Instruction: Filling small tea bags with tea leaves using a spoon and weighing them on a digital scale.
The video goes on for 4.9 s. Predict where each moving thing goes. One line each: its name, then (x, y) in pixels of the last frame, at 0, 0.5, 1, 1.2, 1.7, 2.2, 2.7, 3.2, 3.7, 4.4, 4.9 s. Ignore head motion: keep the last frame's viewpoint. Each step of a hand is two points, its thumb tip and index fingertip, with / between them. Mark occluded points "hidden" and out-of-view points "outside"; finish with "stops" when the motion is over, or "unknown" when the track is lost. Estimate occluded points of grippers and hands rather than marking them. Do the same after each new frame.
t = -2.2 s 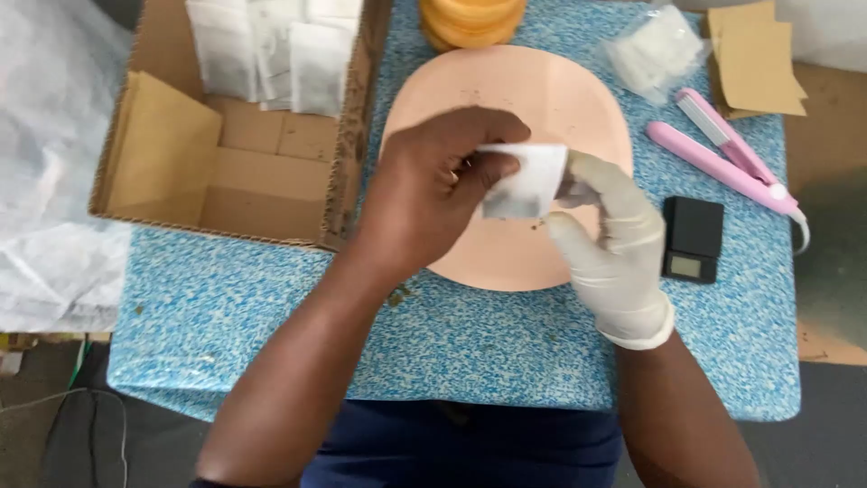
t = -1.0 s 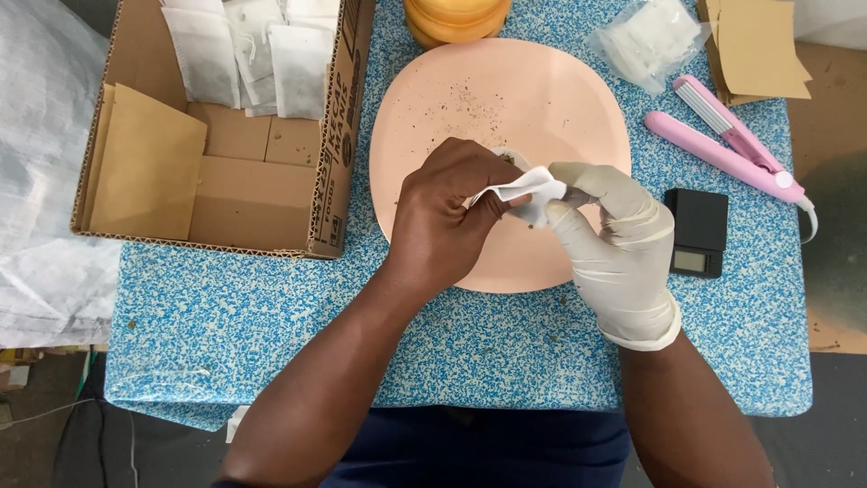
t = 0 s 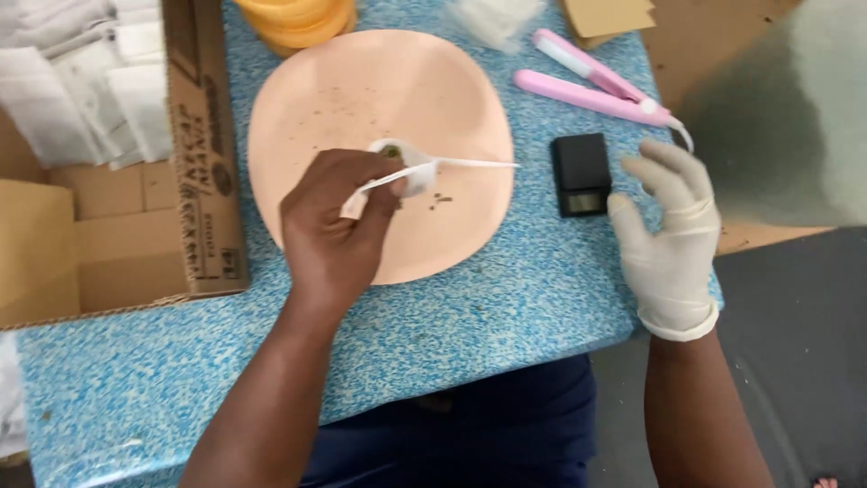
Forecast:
white drawstring tea bag: (404, 179) (384, 171) (387, 173) (388, 174) (390, 174) (389, 176) (391, 177) (393, 178) (390, 181) (392, 180) (404, 190)
left hand: (400, 179)/(398, 165) (379, 167)/(372, 162) (379, 169)/(372, 162) (381, 170)/(373, 162) (381, 170)/(376, 160) (382, 170)/(378, 163) (383, 170)/(380, 164) (386, 170)/(380, 166) (386, 169)/(380, 167) (383, 169)/(380, 166) (396, 178)/(393, 175)
right hand: (618, 194)/(624, 161) (630, 215)/(611, 199) (648, 210)/(642, 181) (646, 210)/(637, 184) (642, 210)/(636, 185) (640, 210)/(636, 187) (639, 211)/(636, 186) (639, 210)/(638, 184) (635, 210)/(641, 182) (634, 209)/(640, 182) (576, 218)/(588, 185)

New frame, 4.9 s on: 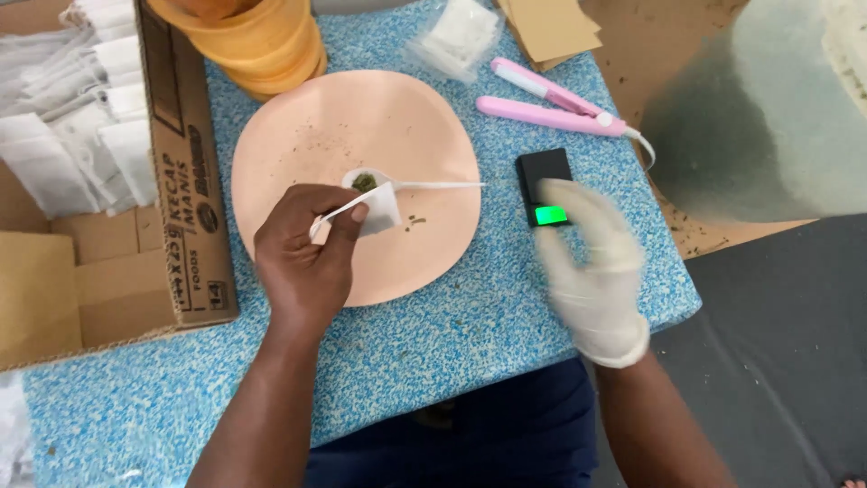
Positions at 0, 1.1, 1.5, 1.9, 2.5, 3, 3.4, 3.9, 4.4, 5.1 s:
white drawstring tea bag: (371, 211) (407, 190) (556, 165) (555, 163) (549, 169) stops
right hand: (537, 224)/(541, 192) (415, 198)/(420, 157) (560, 191)/(571, 134) (567, 183)/(576, 134) (614, 160)/(621, 134) (610, 162)/(615, 134) (608, 163)/(614, 135) (609, 164)/(612, 137) (592, 169)/(597, 143) (575, 176)/(583, 148)

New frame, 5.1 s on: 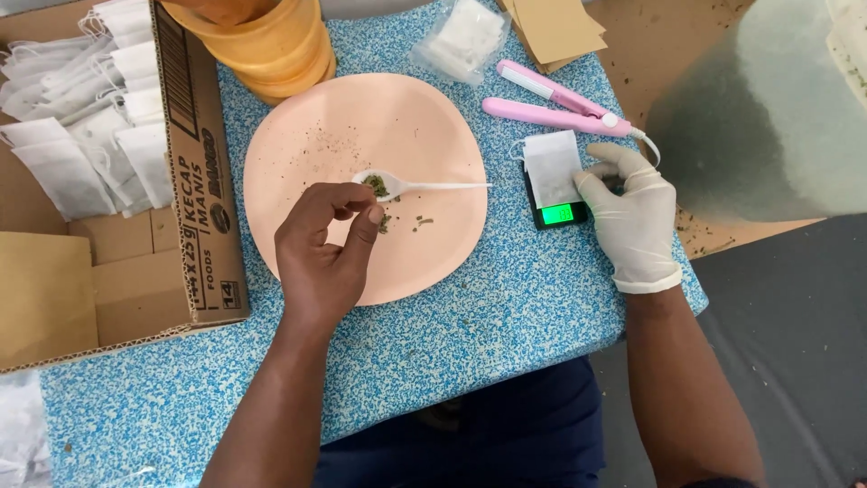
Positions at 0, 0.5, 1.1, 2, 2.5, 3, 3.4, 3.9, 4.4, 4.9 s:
white drawstring tea bag: (554, 168) (537, 149) (315, 181) (311, 186) (351, 201) (354, 209) (368, 183) stops
white plastic spoon: (416, 186) (416, 186) (415, 171) (413, 147) (408, 148) (399, 183) (418, 160) (408, 169) (409, 168) (414, 161)
left hand: (374, 206)/(368, 190) (368, 203)/(364, 187) (296, 177)/(291, 166) (283, 178)/(280, 165) (329, 195)/(326, 175) (327, 191)/(331, 166) (348, 204)/(318, 158) (350, 205)/(328, 172) (346, 203)/(330, 174) (341, 200)/(323, 167)
right hand: (581, 177)/(588, 149) (567, 165)/(579, 133) (367, 178)/(371, 142) (437, 154)/(431, 139) (444, 137)/(442, 134) (428, 167)/(451, 189) (444, 147)/(451, 150) (430, 155)/(461, 183) (427, 157)/(428, 161) (438, 158)/(435, 145)

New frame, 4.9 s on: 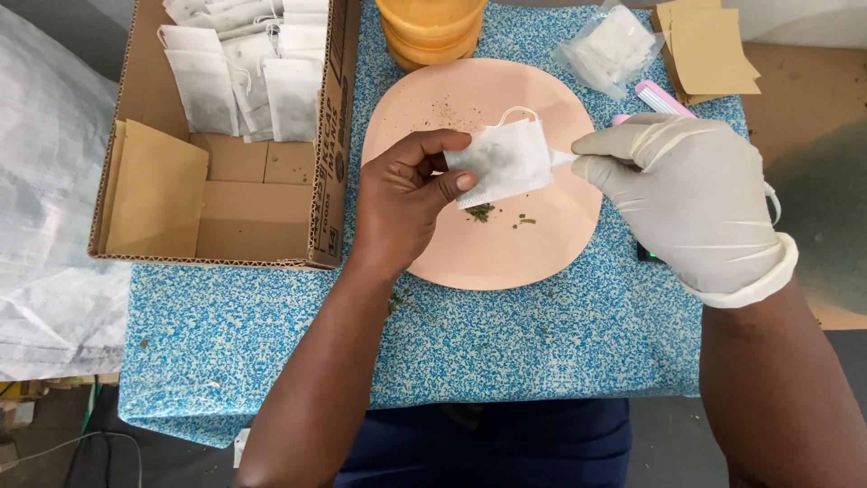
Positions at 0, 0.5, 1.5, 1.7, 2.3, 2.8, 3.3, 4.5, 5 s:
white drawstring tea bag: (499, 163) (501, 167) (456, 118) (444, 107) (447, 122) (499, 161) (513, 195) (500, 178) (497, 178)
white plastic spoon: (562, 159) (559, 165) (596, 153) (575, 170) (496, 216) (528, 217) stops
left hand: (474, 178)/(465, 141) (476, 183)/(469, 144) (435, 145)/(402, 103) (424, 140)/(402, 100) (430, 144)/(426, 132) (487, 180)/(498, 153) (510, 198)/(514, 179) (486, 173)/(486, 167) (482, 173)/(482, 165)
right hand: (585, 161)/(579, 148) (581, 167)/(569, 172) (611, 163)/(610, 138) (595, 175)/(581, 177) (510, 218)/(511, 216) (533, 173)/(532, 161) (549, 190)/(544, 186) (717, 230)/(683, 213) (721, 228)/(683, 215)

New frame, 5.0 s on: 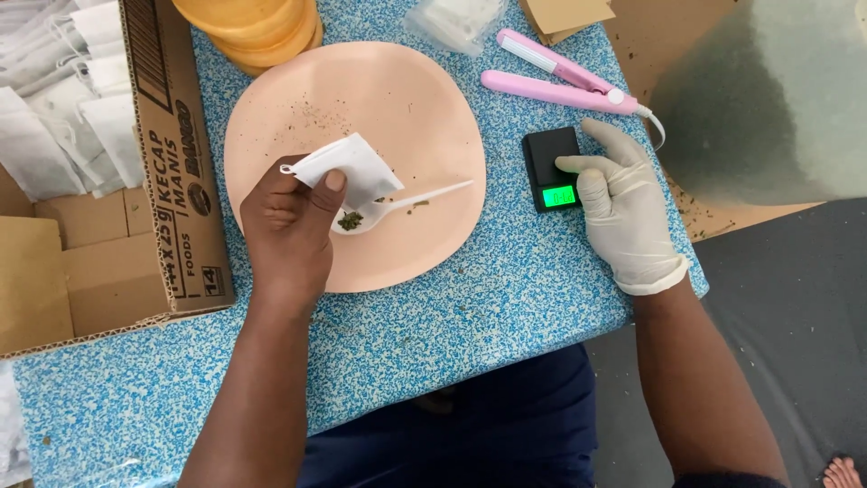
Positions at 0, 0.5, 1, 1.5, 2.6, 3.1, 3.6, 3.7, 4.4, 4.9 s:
white drawstring tea bag: (352, 172) (353, 172) (354, 172) (355, 172) (416, 209) (527, 160) (572, 152) (570, 149) (563, 151) (563, 151)
left hand: (331, 171)/(333, 162) (328, 171)/(332, 158) (332, 172)/(335, 158) (332, 172)/(337, 158) (403, 214)/(407, 195) (406, 214)/(409, 181) stops
right hand: (584, 167)/(557, 160) (627, 169)/(577, 170) (619, 169)/(580, 183) (599, 165)/(579, 185) (443, 212)/(440, 194) (530, 187)/(542, 165) (594, 173)/(594, 158) (592, 166)/(592, 152) (639, 141)/(623, 138) (632, 148)/(614, 142)

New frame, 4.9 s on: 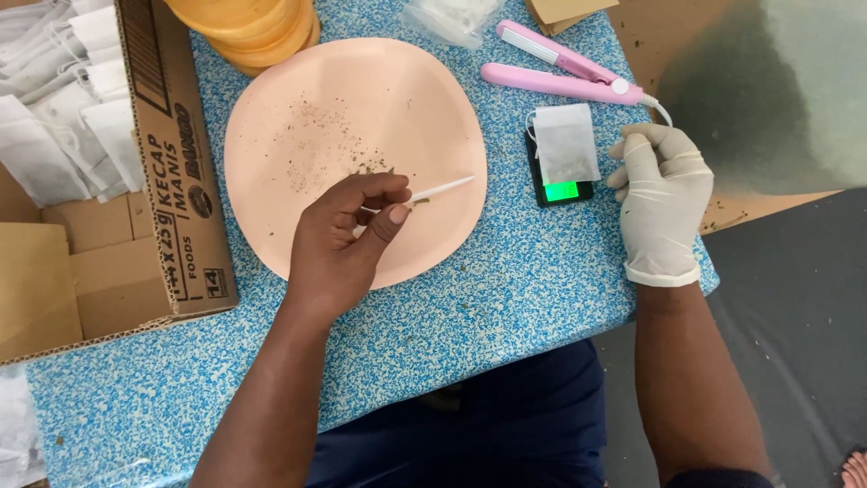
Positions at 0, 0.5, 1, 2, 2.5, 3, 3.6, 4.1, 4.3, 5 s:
white drawstring tea bag: (565, 144) (565, 144) (565, 144) (565, 144) (563, 144) (582, 134) (420, 189) (384, 190) stops
left hand: (402, 210)/(404, 182) (402, 210)/(403, 181) (400, 209)/(402, 182) (400, 209)/(402, 181) (400, 204)/(404, 183) (413, 218)/(417, 186) (413, 221)/(428, 189) (359, 187)/(371, 179) stops
right hand: (637, 138)/(618, 133) (639, 138)/(619, 132) (638, 138)/(619, 133) (631, 139)/(614, 133) (596, 153)/(602, 126) (603, 161)/(635, 133) (431, 227)/(436, 218) (612, 166)/(608, 138) (606, 172)/(591, 152) (616, 167)/(587, 168)

